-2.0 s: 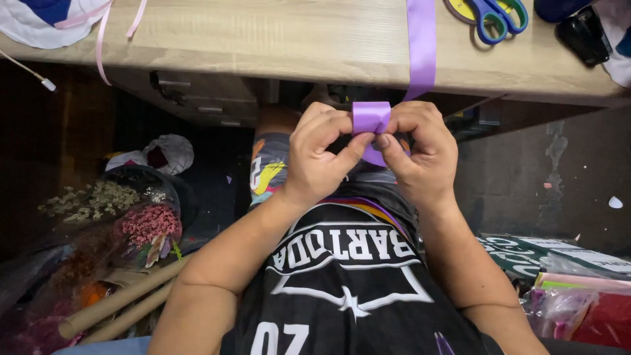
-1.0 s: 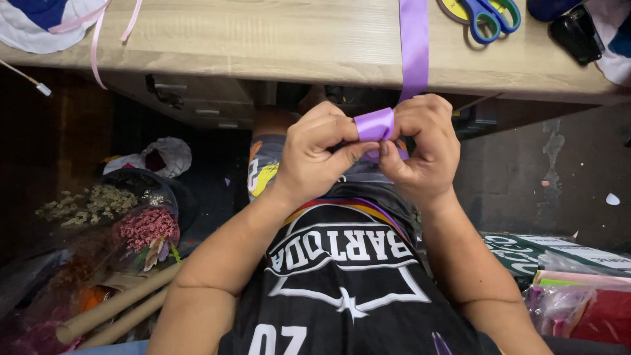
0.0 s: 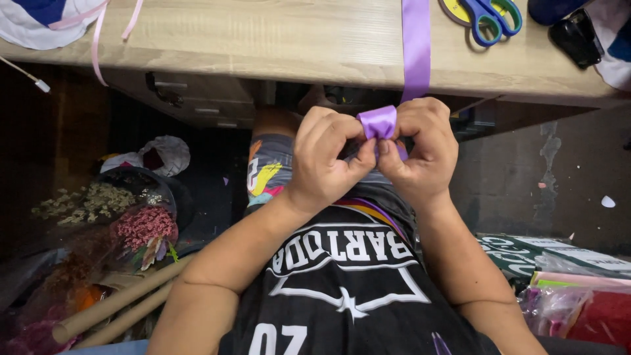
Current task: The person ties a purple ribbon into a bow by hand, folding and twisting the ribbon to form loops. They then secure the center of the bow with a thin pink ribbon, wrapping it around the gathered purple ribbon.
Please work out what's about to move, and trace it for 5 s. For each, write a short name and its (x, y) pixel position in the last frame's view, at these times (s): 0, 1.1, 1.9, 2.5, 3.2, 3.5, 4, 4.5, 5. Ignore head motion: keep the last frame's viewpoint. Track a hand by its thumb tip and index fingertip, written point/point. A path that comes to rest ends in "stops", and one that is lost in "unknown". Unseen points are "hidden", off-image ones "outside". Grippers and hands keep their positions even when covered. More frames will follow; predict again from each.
left hand: (376, 137)/(366, 140) (374, 138)/(361, 139) (377, 146)/(374, 146) (377, 142)/(372, 149) (378, 146)/(374, 136) (377, 145)/(371, 138) (377, 145)/(373, 143) (388, 158)/(383, 146) (378, 147)/(372, 138)
right hand: (374, 137)/(387, 139) (382, 135)/(394, 138) (383, 138)/(396, 141) (381, 137)/(388, 139) (383, 142)/(393, 143) (384, 137)/(395, 140) (384, 141)/(395, 143) (383, 154)/(395, 153) (379, 140)/(385, 135)

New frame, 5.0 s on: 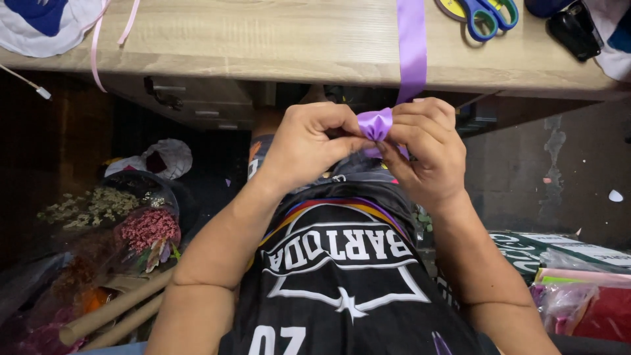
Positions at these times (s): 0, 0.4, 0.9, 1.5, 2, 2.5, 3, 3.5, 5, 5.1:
purple satin ribbon: (376, 126) (376, 117) (370, 106) (362, 107) (359, 96) (312, 79) (371, 117) (369, 117) (363, 123) (364, 124)
left hand: (373, 145)/(366, 136) (373, 131)/(368, 123) (369, 121)/(363, 123) (365, 119)/(358, 122) (352, 104)/(351, 102) (297, 85)/(301, 82) (364, 132)/(362, 130) (363, 129)/(358, 133) (358, 131)/(355, 134) (360, 134)/(357, 137)
right hand: (373, 138)/(379, 133) (388, 133)/(379, 127) (380, 146)/(377, 119) (366, 137)/(372, 117) (361, 142)/(389, 90) (395, 196)/(393, 185) (398, 126)/(400, 111) (385, 124)/(427, 105) (364, 131)/(369, 127) (364, 130)/(370, 125)

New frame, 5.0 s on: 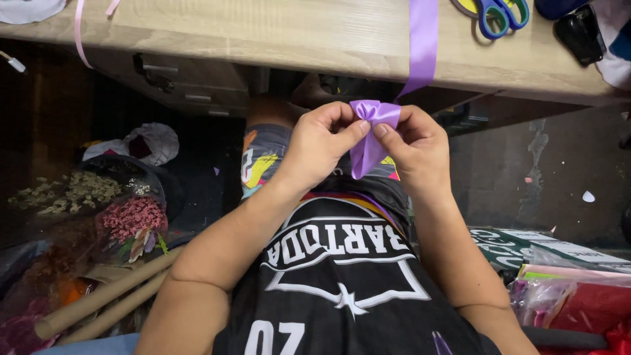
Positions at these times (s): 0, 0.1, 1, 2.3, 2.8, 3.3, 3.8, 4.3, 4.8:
purple satin ribbon: (372, 116) (374, 118) (378, 121) (380, 120) (382, 122) (383, 123) (388, 122) (386, 120) (380, 115)
left hand: (366, 124)/(362, 128) (368, 127)/(364, 130) (369, 134)/(364, 134) (372, 133)/(364, 136) (378, 136)/(368, 137) (378, 135)/(369, 139) (384, 135)/(373, 137) (380, 131)/(377, 136) (375, 124)/(372, 131)
right hand: (373, 125)/(379, 121) (374, 124)/(380, 119) (381, 133)/(390, 127) (385, 133)/(392, 131) (383, 135)/(395, 134) (388, 140)/(391, 137) (387, 137)/(399, 134) (386, 135)/(396, 133) (382, 133)/(387, 128)

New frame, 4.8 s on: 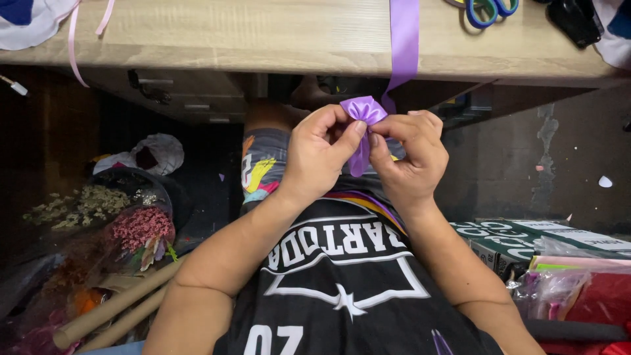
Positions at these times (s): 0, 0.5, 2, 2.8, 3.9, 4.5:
purple satin ribbon: (365, 113) (364, 115) (366, 143) (379, 178) (355, 108) (354, 106)
left hand: (361, 123)/(359, 130) (362, 126)/(355, 131) (358, 156)/(350, 153) (360, 196)/(352, 196) (352, 118)/(349, 122) (345, 121)/(341, 128)
right hand: (368, 131)/(373, 127) (375, 137)/(373, 128) (385, 134)/(360, 141) (423, 149)/(438, 145) (370, 97)/(376, 101) (356, 121)/(359, 123)

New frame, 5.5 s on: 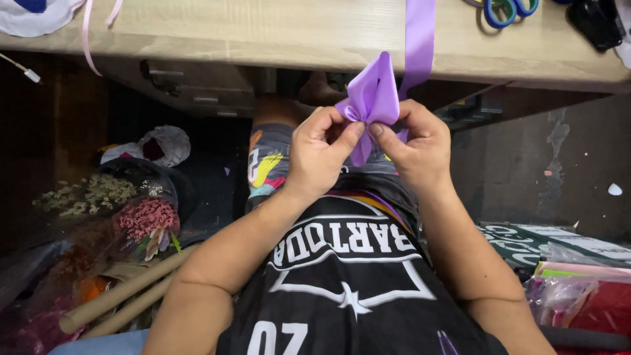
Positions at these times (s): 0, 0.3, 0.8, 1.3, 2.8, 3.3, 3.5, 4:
purple satin ribbon: (370, 106) (373, 108) (377, 116) (377, 114) stops
left hand: (361, 121)/(354, 125) (365, 127)/(358, 129) (367, 132)/(363, 134) (367, 131)/(361, 135) (368, 133)/(357, 135) (368, 128)/(365, 133) stops
right hand: (372, 124)/(379, 117) (371, 125)/(384, 122) (362, 140)/(380, 133) (372, 132)/(383, 124) (371, 136)/(386, 132) (371, 140)/(383, 138) (375, 138)/(385, 133) (375, 129)/(388, 126)

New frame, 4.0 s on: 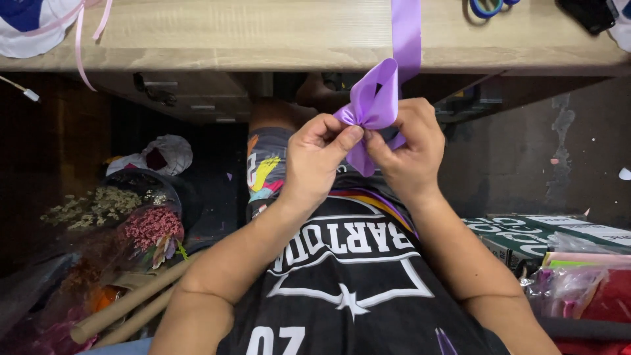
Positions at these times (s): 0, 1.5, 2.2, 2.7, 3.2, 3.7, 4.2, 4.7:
purple satin ribbon: (369, 111) (351, 111) (355, 105) (346, 105) (271, 80) (353, 121) (357, 129) (349, 117)
left hand: (360, 126)/(354, 133) (347, 124)/(334, 136) (346, 120)/(342, 123) (336, 117)/(334, 117) (259, 67)/(260, 60) (336, 123)/(341, 116) (340, 127)/(342, 125) (342, 115)/(343, 117)
right hand: (363, 128)/(377, 124) (363, 146)/(358, 126) (368, 138)/(360, 121) (380, 145)/(379, 143) (385, 189)/(382, 182) (386, 144)/(379, 128) (375, 129)/(373, 144) (369, 128)/(383, 119)

